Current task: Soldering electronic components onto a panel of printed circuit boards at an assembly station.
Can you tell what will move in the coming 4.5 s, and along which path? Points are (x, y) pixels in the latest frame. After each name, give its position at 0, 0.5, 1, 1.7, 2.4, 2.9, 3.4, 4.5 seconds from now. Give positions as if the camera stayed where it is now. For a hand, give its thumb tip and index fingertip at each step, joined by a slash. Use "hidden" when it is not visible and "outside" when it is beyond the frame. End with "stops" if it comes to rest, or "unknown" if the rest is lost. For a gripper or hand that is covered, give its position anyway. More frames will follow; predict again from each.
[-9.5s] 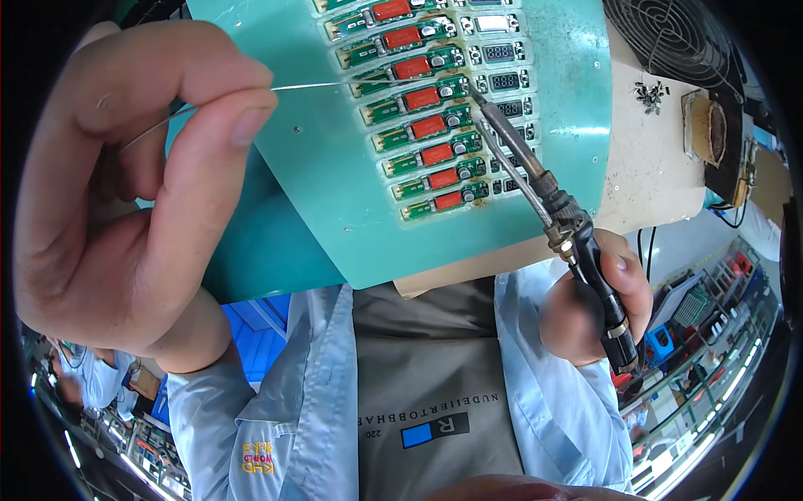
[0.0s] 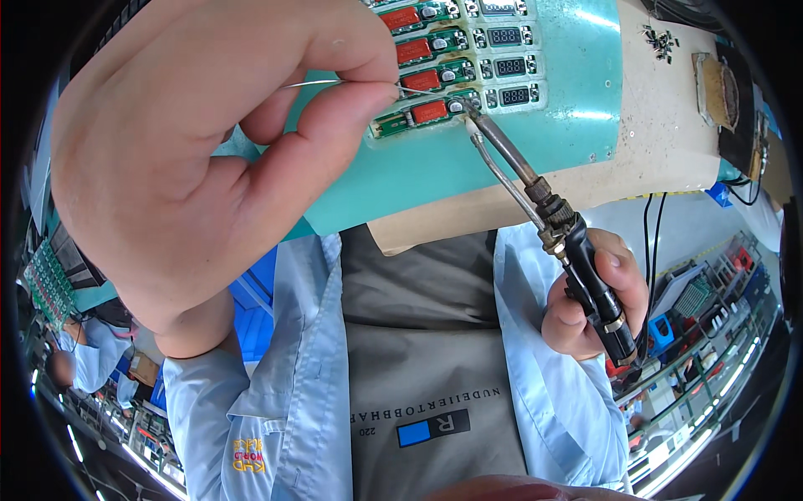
soldering iron: (561, 228) (576, 229) (623, 244) (719, 210) (714, 181) (722, 190) (731, 187) (723, 121)
solder wire: (364, 83) (353, 80) (264, 78) (104, 188) (155, 257) (82, 215) (191, 331) hidden
green fixture with orange hinged lid: (464, 81) (464, 81) (464, 81) (464, 81) (464, 81) (464, 81) (464, 81) outside
green circuit board panel: (445, 56) (445, 56) (445, 56) (445, 56) (445, 56) (445, 56) (445, 56) outside
left hand: (291, 64)/(301, 39) (292, 62)/(301, 37) (285, 93)/(301, 67) (103, 130)/(93, 104) (53, 216)/(60, 181) unknown
right hand: (541, 300)/(596, 257) (564, 321)/(611, 262) (592, 332)/(657, 282) (702, 278)/(724, 225) (701, 249)/(719, 207) (704, 202)/(727, 192) (720, 197)/(729, 176) (693, 192)/(697, 115)

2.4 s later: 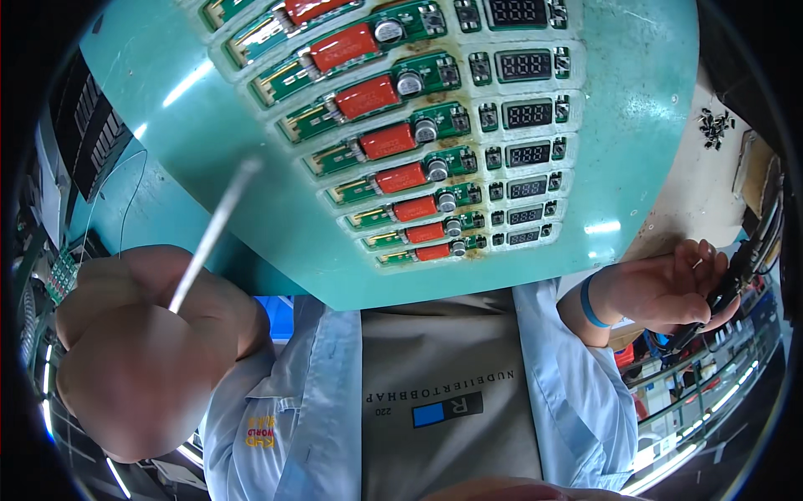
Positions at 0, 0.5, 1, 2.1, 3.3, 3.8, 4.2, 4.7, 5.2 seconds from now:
soldering iron: (734, 276) (737, 278) (749, 264) (764, 221) stops
solder wire: (194, 269) (103, 252) (232, 345) hidden hidden (196, 276) stops
green fixture with orange hinged lid: (414, 132) (414, 132) (414, 132) (405, 23) (258, 196) (374, 407) (359, 157) (407, 65) (413, 46)
green circuit board panel: (420, 125) (420, 125) (420, 125) (418, 34) (378, 365) hidden hidden hidden hidden
left hand: (135, 382)/(123, 347) (99, 428)/(99, 452) (226, 451)/(225, 455) (252, 211)/(214, 136) (247, 470)/(122, 477) (328, 464)/outside (376, 327)/(415, 348) (399, 252)/(443, 243) (391, 267)/(438, 257)
right hand: (703, 329)/(732, 291) (720, 283)/(745, 277) (738, 274)/(752, 256) (712, 282)/(741, 212) (593, 275)/(700, 197) (657, 458)/(727, 375) (651, 225)/(648, 106) (588, 87)/(571, 48) (577, 60)/(572, 23)

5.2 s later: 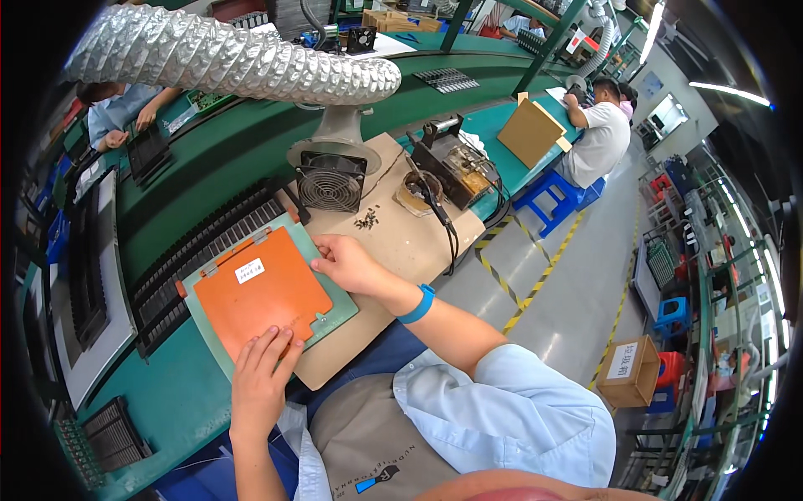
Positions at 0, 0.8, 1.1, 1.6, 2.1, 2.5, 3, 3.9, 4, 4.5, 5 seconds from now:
green fixture with orange hinged lid: (266, 292) (263, 302) (263, 302) (263, 302) (263, 302) (247, 309) (245, 306) (268, 295) (258, 297) (253, 302) (253, 302)
green circuit board panel: hidden hidden hidden hidden hidden hidden (261, 298) (261, 298) (261, 298) (261, 298) (277, 286)
left hand: (292, 368)/(297, 342) (259, 371)/(251, 368) (259, 373)/(253, 371) (261, 372)/(256, 374) (259, 373)/(239, 358) (259, 377)/(207, 349) (184, 291)/(181, 271) (180, 206)/(187, 200) (164, 216)/(177, 204) (192, 245)/(180, 218) (282, 324)/(265, 267)
right hand: (319, 268)/(309, 257) (325, 326)/(325, 318) (327, 327)/(326, 321) (308, 349)/(297, 338) (303, 363)/(290, 359) (275, 355)/(268, 355) (280, 336)/(264, 333) (324, 333)/(304, 319) (321, 338)/(302, 323) (325, 333)/(307, 313) (342, 313)/(325, 297)

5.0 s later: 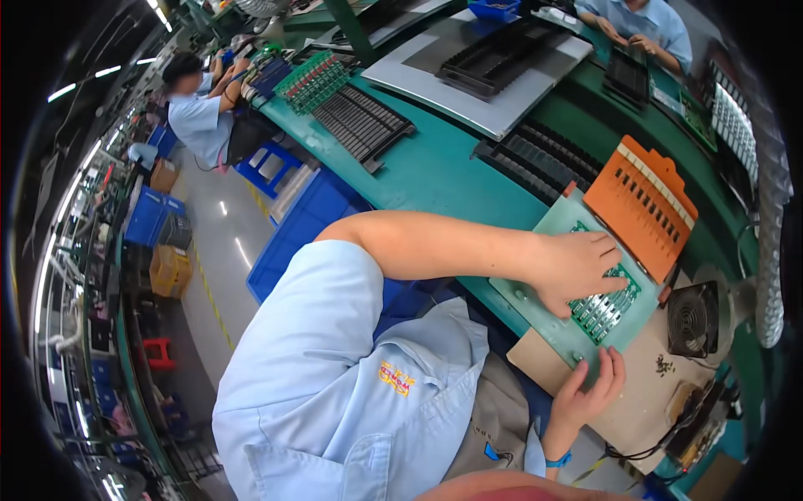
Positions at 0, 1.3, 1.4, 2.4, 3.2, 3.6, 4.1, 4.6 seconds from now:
green circuit board panel: (602, 294) (573, 311) (575, 318) (609, 382) (597, 316) (219, 100) (304, 80) (327, 76)
left hand: (566, 307)/(618, 278) (539, 315)/(594, 301) (541, 331)/(597, 305) (522, 439)/(610, 364) (540, 343)/(562, 307) (201, 138)/(197, 119) (287, 77)/(287, 79) (319, 71)/(319, 75)
right hand: (586, 367)/(602, 349) (552, 357)/(615, 323) (543, 360)/(611, 325) (595, 437)/(621, 321) (540, 363)/(630, 305) (559, 353)/(610, 305) (581, 362)/(617, 334) (589, 364)/(620, 344)

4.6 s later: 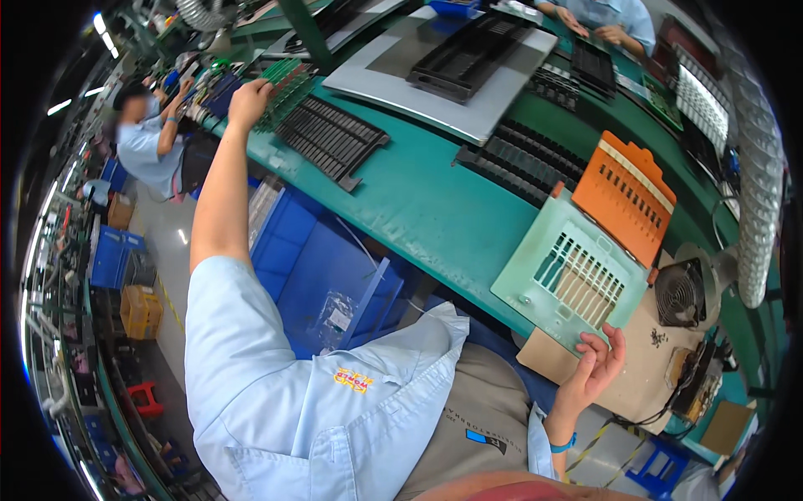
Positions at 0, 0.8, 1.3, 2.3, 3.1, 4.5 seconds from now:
green circuit board panel: (276, 90) (268, 94) (270, 96) (273, 93) (276, 88) (266, 105)
left hand: (268, 86)/(268, 90) (255, 91)/(255, 91) (255, 93)/(252, 88) (255, 100)/(253, 84) (261, 106)/(260, 84) (266, 209)/(254, 191)
right hand: (590, 349)/(614, 324) (579, 346)/(607, 323) (577, 346)/(604, 323) (580, 345)/(605, 323) (581, 350)/(599, 328) (594, 354)/(595, 344)

